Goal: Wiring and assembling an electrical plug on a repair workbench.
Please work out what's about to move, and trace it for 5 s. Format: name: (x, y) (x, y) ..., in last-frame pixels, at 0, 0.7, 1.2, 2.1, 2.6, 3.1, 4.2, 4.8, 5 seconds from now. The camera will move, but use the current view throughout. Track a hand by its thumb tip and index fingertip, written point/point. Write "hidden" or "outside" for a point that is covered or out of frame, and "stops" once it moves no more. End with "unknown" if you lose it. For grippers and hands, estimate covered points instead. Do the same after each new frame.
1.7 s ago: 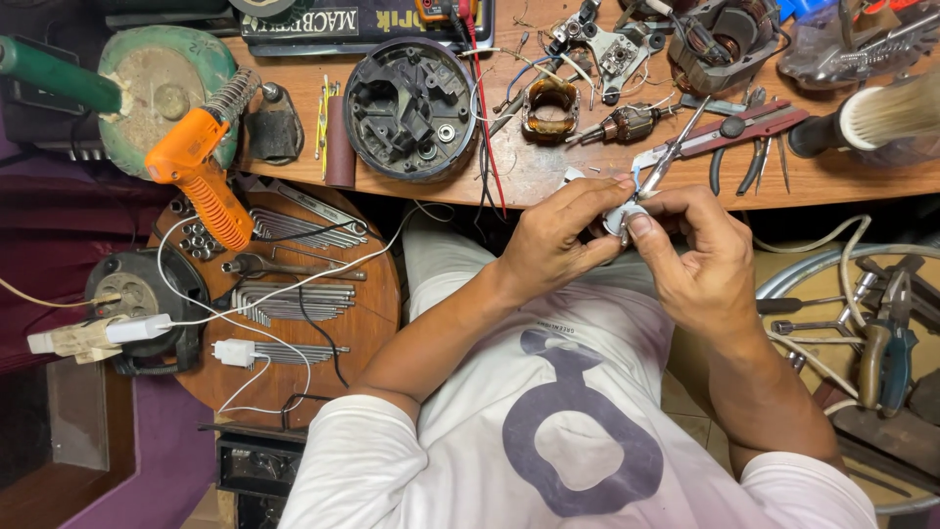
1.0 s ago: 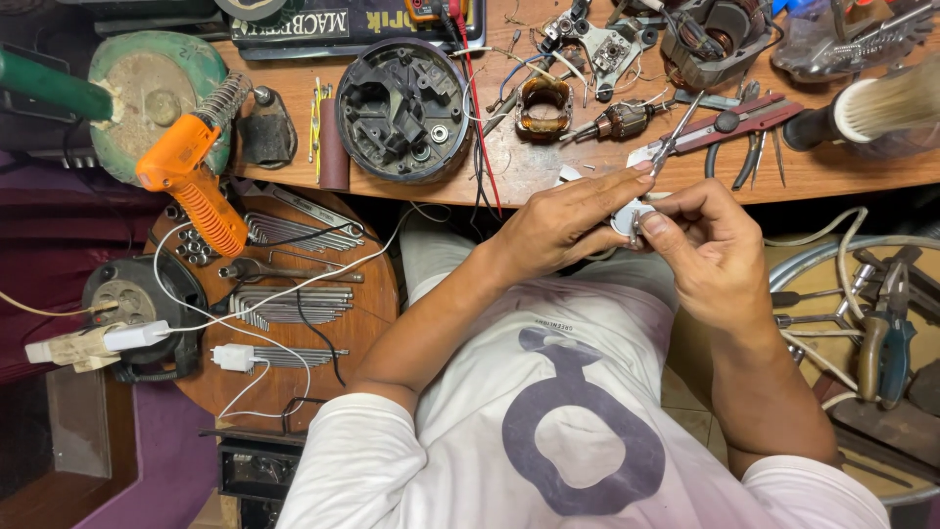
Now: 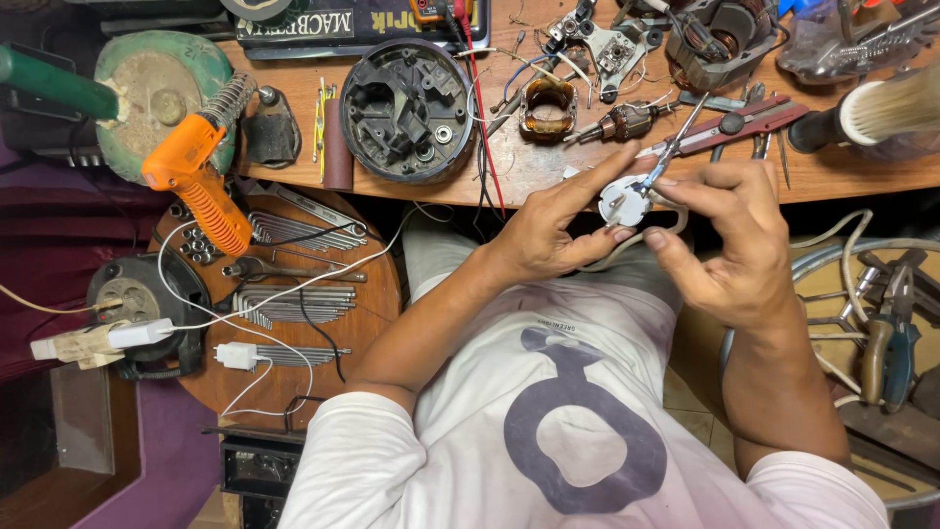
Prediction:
white two-pin plug with cord: (623, 203) (649, 195) (616, 228) (623, 227) (621, 229) (630, 236) (631, 238) (624, 233) (624, 234)
left hand: (626, 234)/(630, 147) (653, 240)/(668, 167) (620, 261)/(627, 196) (617, 255)/(618, 188) (620, 262)/(629, 187) (619, 262)/(628, 205) (625, 262)/(631, 209) (625, 259)/(628, 208) (619, 260)/(621, 212)
right hand: (654, 229)/(671, 185) (662, 222)/(672, 191) (622, 236)/(619, 237) (635, 247)/(651, 242) (634, 247)/(649, 239) (642, 248)/(658, 227) (646, 251)/(667, 233) (625, 241)/(650, 224) (626, 240)/(648, 226)

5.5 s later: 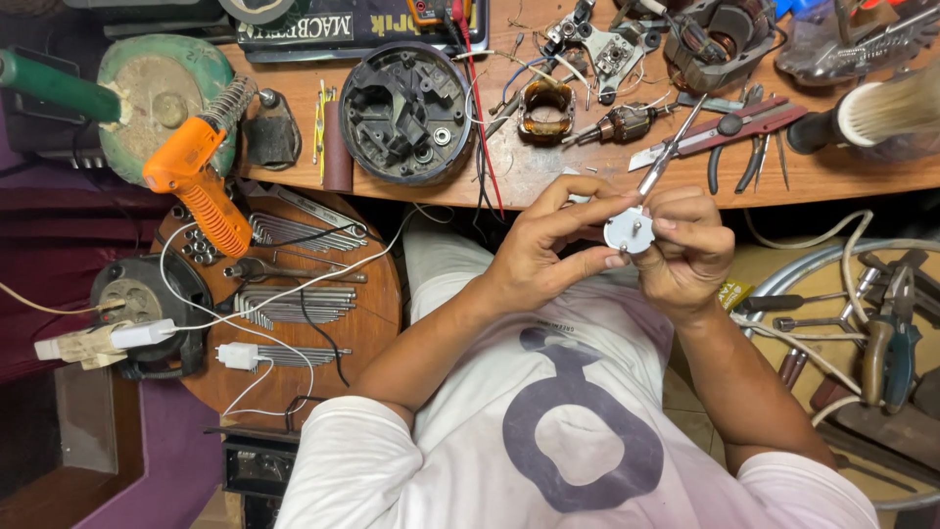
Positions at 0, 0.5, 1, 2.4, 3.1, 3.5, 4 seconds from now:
white two-pin plug with cord: (627, 231) (590, 221) (558, 208) (567, 210) (565, 211) (554, 214) (556, 214)
left hand: (619, 256)/(624, 198) (596, 241)/(587, 197) (543, 208)/(553, 188) (560, 221)/(565, 197) (553, 215)/(561, 186) (545, 223)/(550, 192) (555, 228)/(548, 188)
right hand: (629, 238)/(660, 227) (595, 236)/(620, 222) (591, 225)/(591, 213) (581, 225)/(589, 201) (589, 222)/(593, 205) (584, 225)/(578, 217) (584, 223)/(581, 214)

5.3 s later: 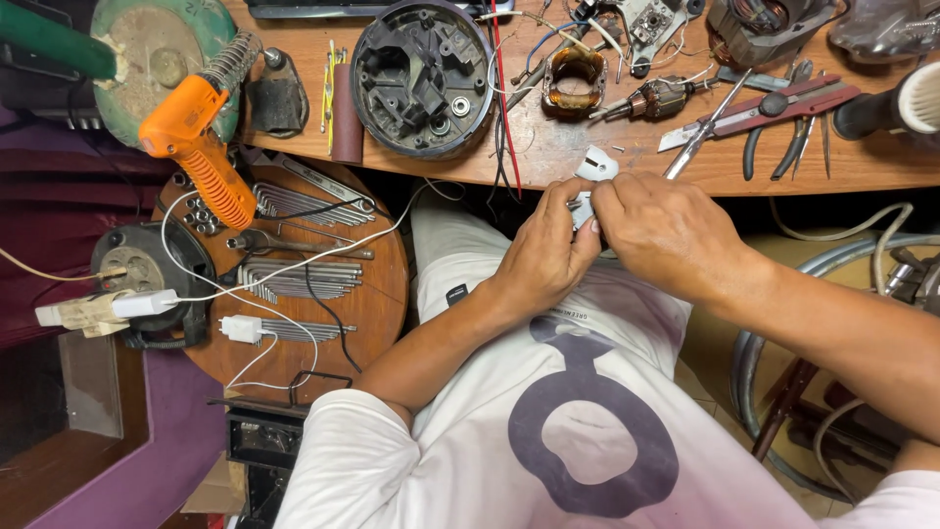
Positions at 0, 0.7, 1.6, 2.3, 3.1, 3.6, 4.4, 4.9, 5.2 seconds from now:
left hand: (594, 221)/(594, 180) (584, 205)/(589, 175) (568, 207)/(570, 167) (589, 214)/(581, 168) (574, 204)/(584, 171) (570, 201)/(582, 173) (571, 213)/(578, 179) stops
right hand: (614, 204)/(617, 206) (614, 188)/(614, 174) (604, 205)/(592, 201) (606, 206)/(602, 206) (607, 212)/(606, 204) (598, 214)/(605, 209) (597, 213)/(618, 178) (612, 222)/(607, 205) (600, 226)/(602, 212)

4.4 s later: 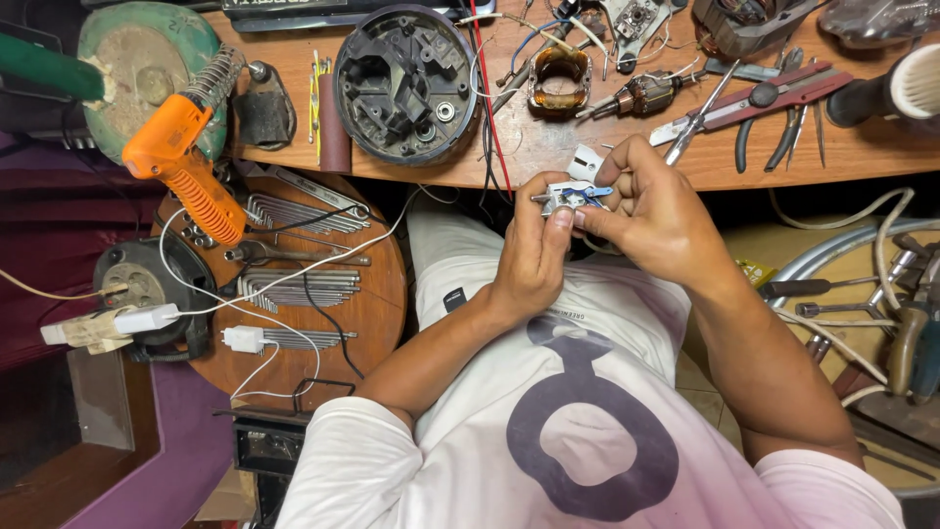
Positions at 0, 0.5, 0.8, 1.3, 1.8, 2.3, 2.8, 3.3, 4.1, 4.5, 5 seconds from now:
left hand: (557, 215)/(563, 180) (557, 216)/(564, 174) (557, 220)/(562, 177) (553, 206)/(562, 169) (582, 221)/(562, 168) (574, 218)/(564, 183) (585, 218)/(580, 185) (588, 212)/(584, 179) (587, 212)/(578, 179) (592, 213)/(579, 176) (590, 218)/(587, 179)
right hand: (584, 213)/(604, 178) (599, 222)/(594, 205) (588, 226)/(589, 212) (595, 227)/(586, 196) (599, 213)/(598, 215) (599, 223)/(600, 225) (614, 219)/(612, 225) (610, 210)/(621, 196) (612, 213)/(606, 211) (615, 215)/(609, 205) (614, 210)/(621, 199)

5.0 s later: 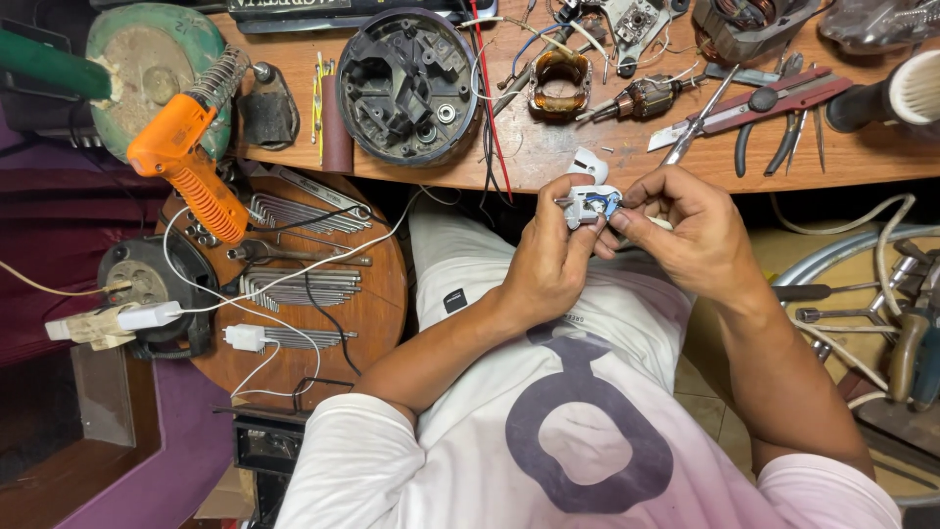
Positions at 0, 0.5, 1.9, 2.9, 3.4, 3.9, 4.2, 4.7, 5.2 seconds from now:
white two-pin plug with cord: (590, 206) (619, 207) (636, 195) (631, 212) (632, 213) (625, 216) (627, 218) (630, 222) (629, 228)
left hand: (593, 220)/(591, 181) (607, 236)/(617, 170) (644, 227)/(632, 175) (622, 237)/(615, 193) (621, 239)/(614, 195) (624, 245)/(617, 186) (623, 250)/(623, 192) (621, 247)/(622, 195) (623, 253)/(619, 203)
right hand: (617, 213)/(624, 202) (651, 210)/(642, 179) (666, 222)/(664, 192) (638, 221)/(626, 183) (645, 220)/(634, 187) (632, 225)/(626, 190) (638, 228)/(634, 193) (642, 233)/(635, 194) (642, 243)/(641, 210)

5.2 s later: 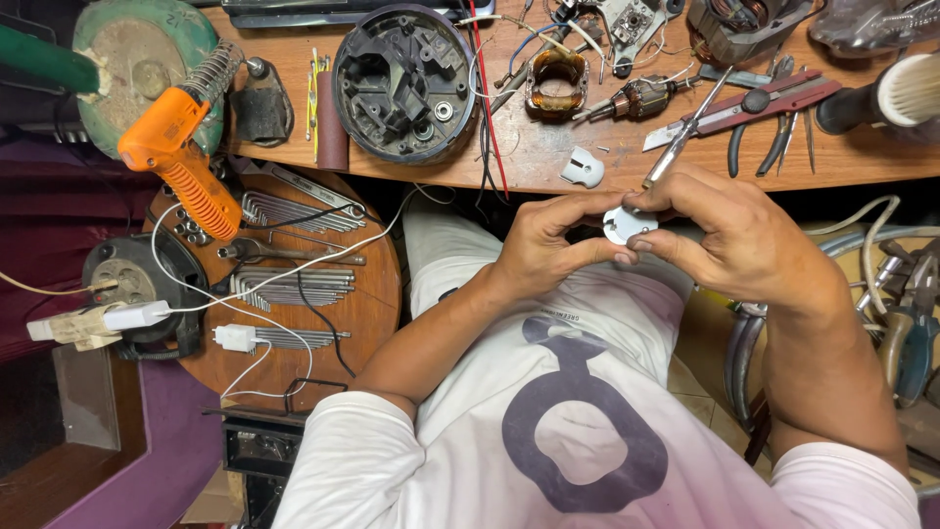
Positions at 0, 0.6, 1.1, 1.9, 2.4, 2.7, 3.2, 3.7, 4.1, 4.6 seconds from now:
white two-pin plug with cord: (629, 225) (631, 250) (614, 250) (552, 226) (552, 225) (541, 192) (552, 196) (563, 198) (569, 185) (567, 176)
left hand: (622, 251)/(618, 201) (625, 283)/(632, 229) (609, 278)/(617, 224) (550, 221)/(552, 232) (543, 221)/(558, 227) (531, 175)/(537, 204) (540, 178)/(544, 209) (556, 176)/(552, 213) (562, 164)/(567, 202) (561, 152)/(563, 195)
right hand: (641, 239)/(640, 207) (641, 285)/(637, 240) (623, 286)/(622, 213) (576, 238)/(577, 229) (605, 224)/(603, 207) (624, 157)/(627, 144) (619, 176)/(624, 179) (591, 196)/(608, 197) (585, 189)/(602, 184) (581, 173)/(592, 173)

